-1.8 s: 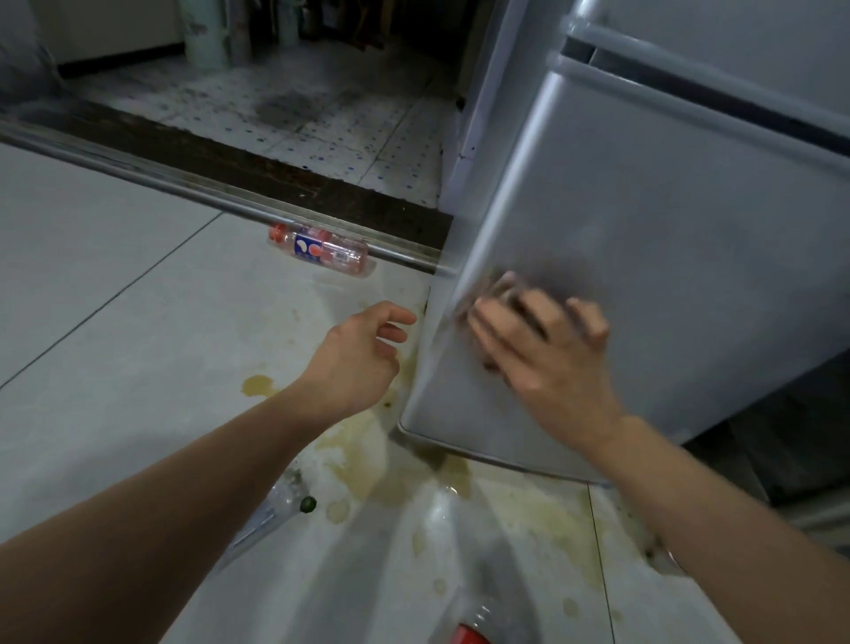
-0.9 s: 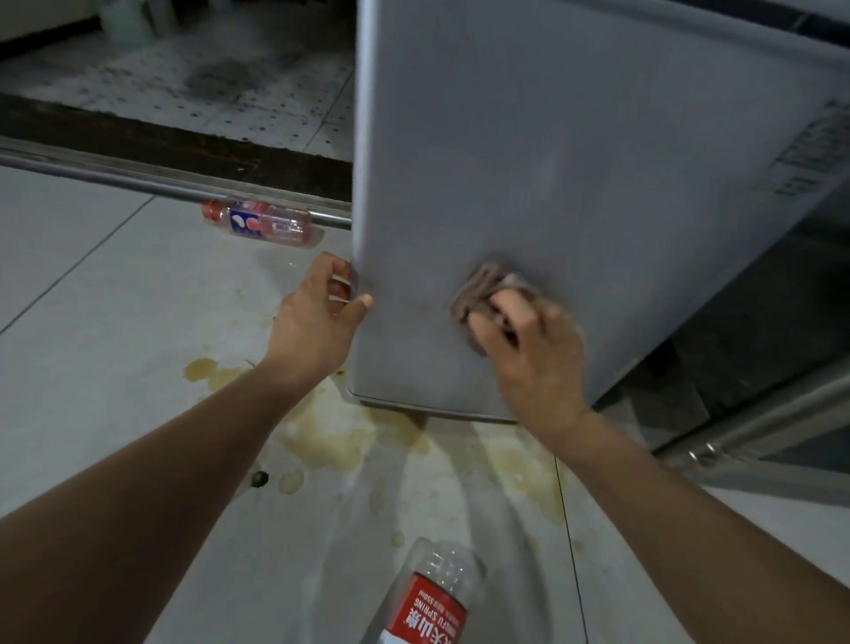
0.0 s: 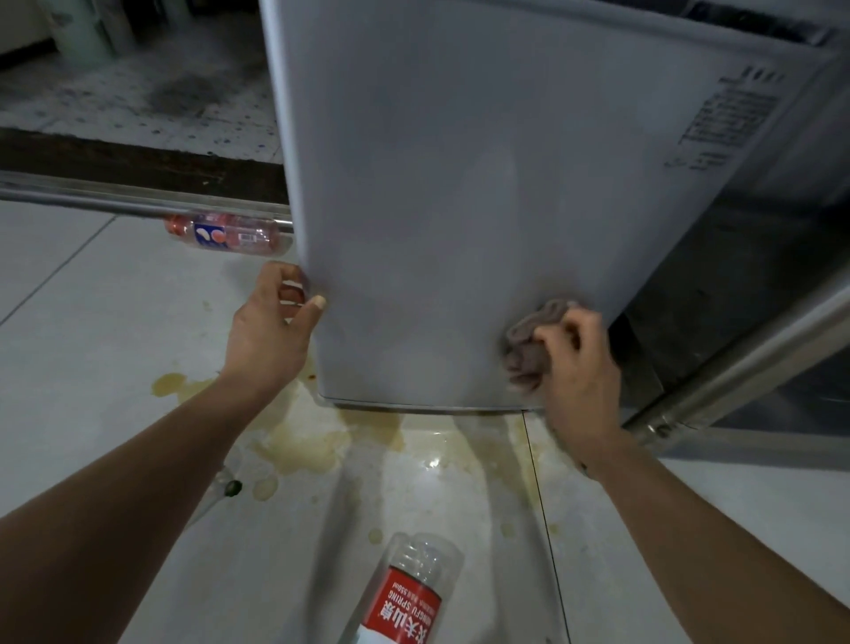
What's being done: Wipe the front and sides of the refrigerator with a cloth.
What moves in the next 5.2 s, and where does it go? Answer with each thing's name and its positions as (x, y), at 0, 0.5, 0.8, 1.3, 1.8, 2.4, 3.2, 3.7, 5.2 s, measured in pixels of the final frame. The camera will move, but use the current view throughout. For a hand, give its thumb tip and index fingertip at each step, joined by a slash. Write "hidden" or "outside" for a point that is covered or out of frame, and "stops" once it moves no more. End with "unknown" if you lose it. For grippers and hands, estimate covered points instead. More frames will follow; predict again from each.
brown cleaning cloth: (535, 341) (556, 369) (625, 300) (542, 396) (495, 364) (426, 375) (338, 284) (357, 381) (389, 399)
left hand: (321, 291)/(307, 280) (318, 293)/(309, 280) (312, 332)/(311, 322) (313, 329)/(311, 325) (312, 328)/(313, 326) (316, 328)/(315, 328) (266, 364)/(300, 314) (243, 390)/(273, 352) (321, 350)/(313, 351)
right hand: (537, 348)/(531, 331) (559, 381)/(585, 357) (614, 313)/(665, 280) (548, 391)/(583, 372) (484, 378)/(494, 356) (422, 389)/(393, 378) (340, 292)/(310, 268) (339, 420)/(312, 395) (384, 426)/(376, 417)

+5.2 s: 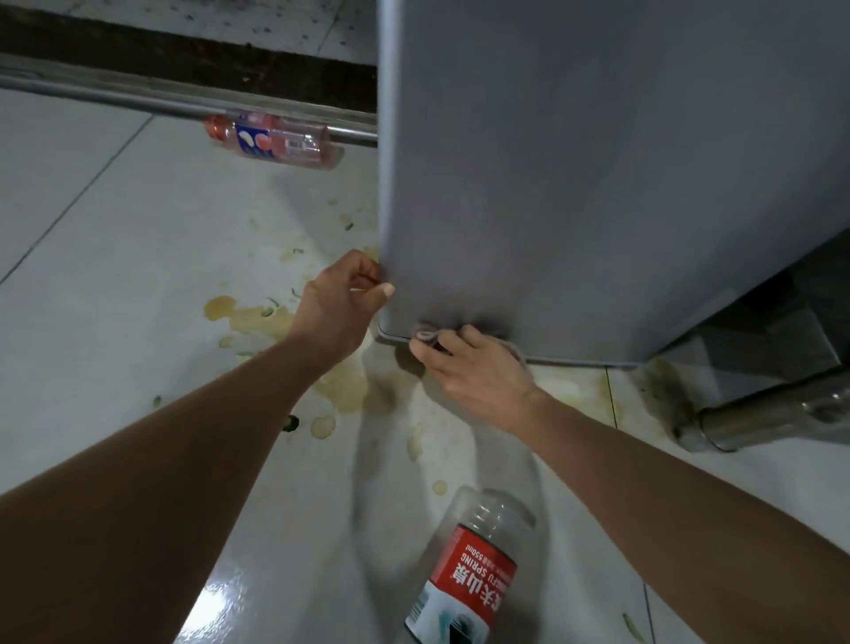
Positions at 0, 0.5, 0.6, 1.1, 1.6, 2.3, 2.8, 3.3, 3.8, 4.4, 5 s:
brown cleaning cloth: (458, 343) (586, 347) (525, 323) (588, 343) (551, 376) (616, 375) (696, 314) outside outside hidden hidden
left hand: (388, 281)/(379, 282) (387, 285)/(382, 285) (393, 288)/(384, 280) (393, 285)/(383, 274) (517, 336)/(546, 333) (640, 297)/(642, 285) (752, 250)/(730, 247) outside unknown
right hand: (454, 372)/(442, 360) (575, 387)/(558, 354) (523, 352)/(500, 335) (598, 370)/(580, 356) (579, 379)/(572, 354) (640, 364)/(637, 342) (731, 288)/(760, 256) outside outside unknown

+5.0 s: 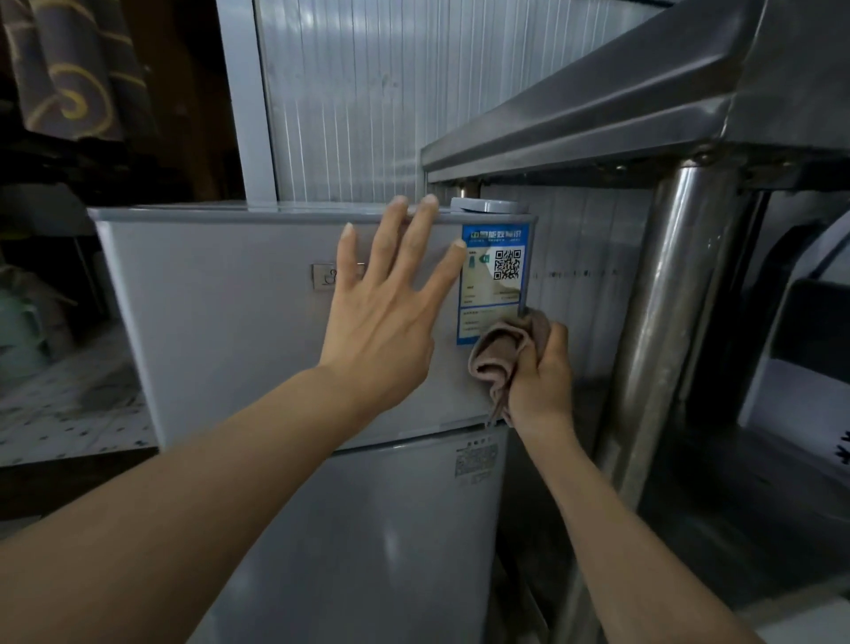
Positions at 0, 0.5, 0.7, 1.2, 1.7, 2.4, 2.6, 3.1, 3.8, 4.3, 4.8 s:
brown cleaning cloth: (505, 352) (489, 436) (464, 496) (312, 516) (152, 117) outside outside (37, 36) (23, 91) (190, 226) (218, 214)
left hand: (418, 320)/(455, 234) (373, 442)/(424, 378) (335, 494)/(382, 422) (107, 642)/(188, 519) outside outside outside outside (82, 123)/(135, 126) (185, 238)/(229, 219) (212, 223)/(240, 209)
right hand: (526, 330)/(519, 318) (502, 448)/(518, 427) (462, 504)/(480, 472) (329, 498)/(332, 462) (175, 105)/(192, 98) outside outside (30, 10)/(105, 32) (5, 65)/(24, 83) (124, 265)/(200, 208) (205, 227)/(228, 200)

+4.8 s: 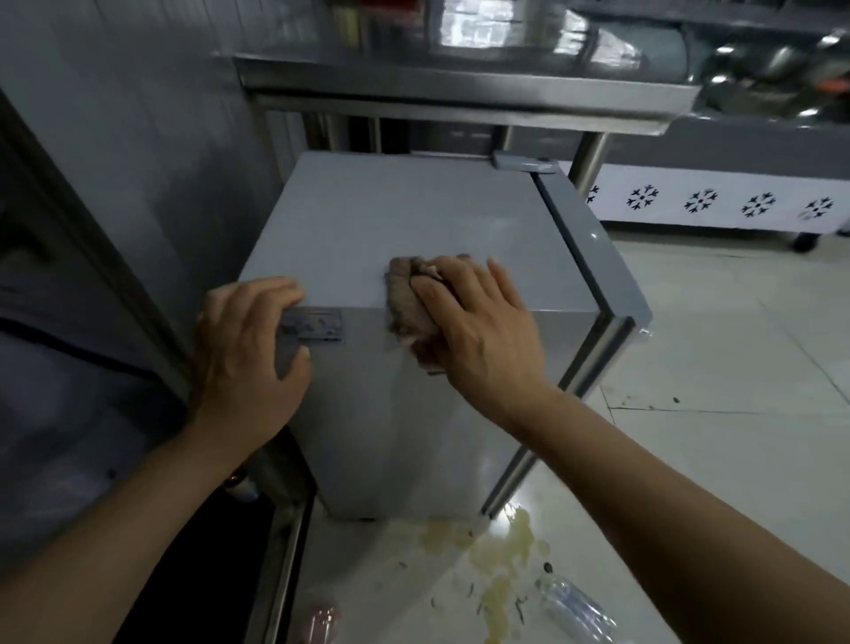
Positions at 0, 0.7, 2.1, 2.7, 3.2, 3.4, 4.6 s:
brown cleaning cloth: (418, 305) (355, 314) (365, 395) (458, 381) (548, 350) (582, 331) (454, 428)
left hand: (301, 345)/(297, 297) (249, 344)/(221, 294) (287, 362)/(269, 295) (379, 351)/(367, 292) (416, 350)/(415, 295) (442, 349)/(439, 295) (340, 438)/(336, 399)
right hand: (428, 328)/(425, 283) (366, 306)/(372, 285) (407, 413)/(369, 391) (448, 396)/(468, 359) (550, 360)/(582, 327) (593, 344)/(629, 291) (472, 442)/(446, 424)

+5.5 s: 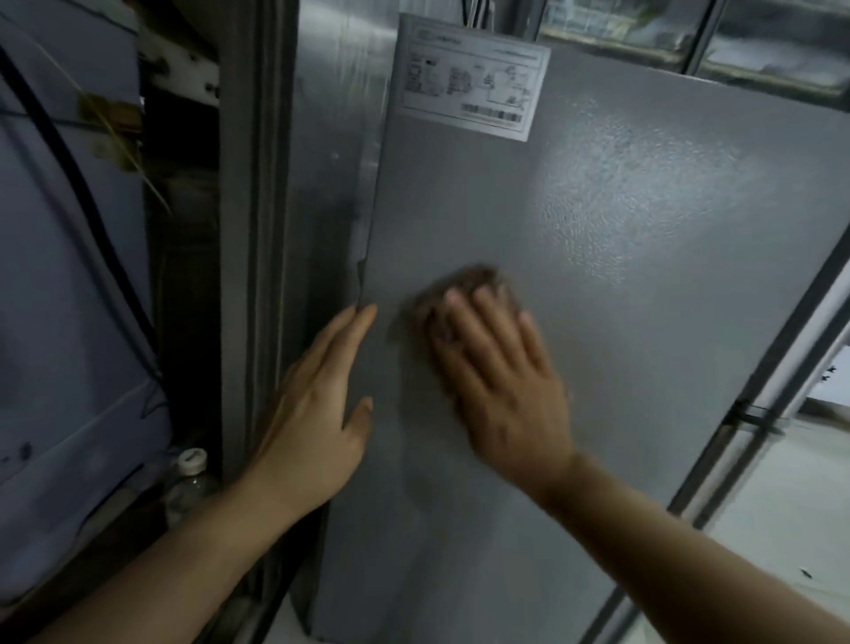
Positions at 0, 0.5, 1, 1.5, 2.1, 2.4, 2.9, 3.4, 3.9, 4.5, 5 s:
brown cleaning cloth: (462, 308) (416, 175) (361, 454) (455, 397) (577, 402) (617, 457) (655, 510) (663, 459) (521, 445) (425, 452) (370, 431)
left hand: (374, 392)/(374, 296) (339, 410)/(300, 316) (303, 457)/(283, 359) (382, 472)/(342, 370) (387, 475)/(340, 374) (389, 473)/(341, 372) (379, 527)/(339, 431) (370, 537)/(329, 445) (359, 539)/(336, 449) (344, 533)/(338, 460) (301, 543)/(299, 473)
right hand: (459, 371)/(441, 311) (410, 219)/(399, 156) (389, 499)/(349, 474) (477, 445)/(442, 407) (570, 450)/(571, 400) (643, 502)/(618, 439) (637, 544)/(647, 494) (643, 484)/(653, 441) (531, 478)/(511, 439) (449, 487)/(418, 442) (388, 467)/(353, 433)

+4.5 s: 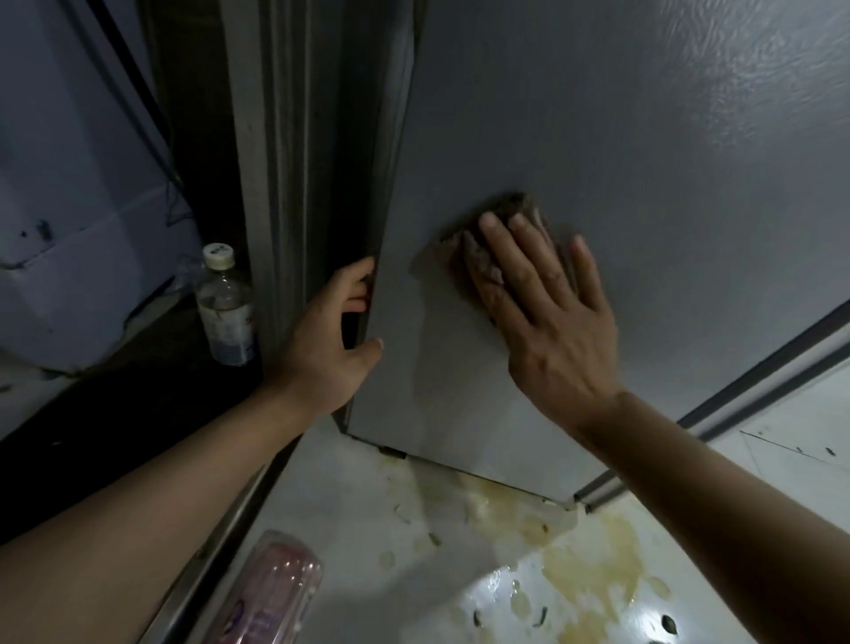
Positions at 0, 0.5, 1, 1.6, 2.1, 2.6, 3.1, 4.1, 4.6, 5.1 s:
brown cleaning cloth: (494, 246) (426, 213) (359, 370) (427, 385) (526, 357) (644, 379) (672, 410) (504, 459) (444, 431) (498, 457)
left hand: (386, 337)/(381, 258) (339, 342)/(336, 273) (308, 383)/(311, 314) (377, 390)/(366, 316) (390, 405)/(362, 313) (393, 405)/(363, 315) (391, 425)/(361, 343) (363, 452)/(355, 372) (354, 463)/(352, 375) (342, 462)/(350, 378)
right hand: (521, 288)/(486, 236) (446, 260)/(405, 214) (398, 403)/(336, 386) (464, 418)/(415, 397) (545, 394)/(526, 364) (656, 396)/(647, 379) (679, 423)/(675, 399) (529, 495)/(486, 470) (460, 450)/(434, 431) (532, 478)/(492, 458)

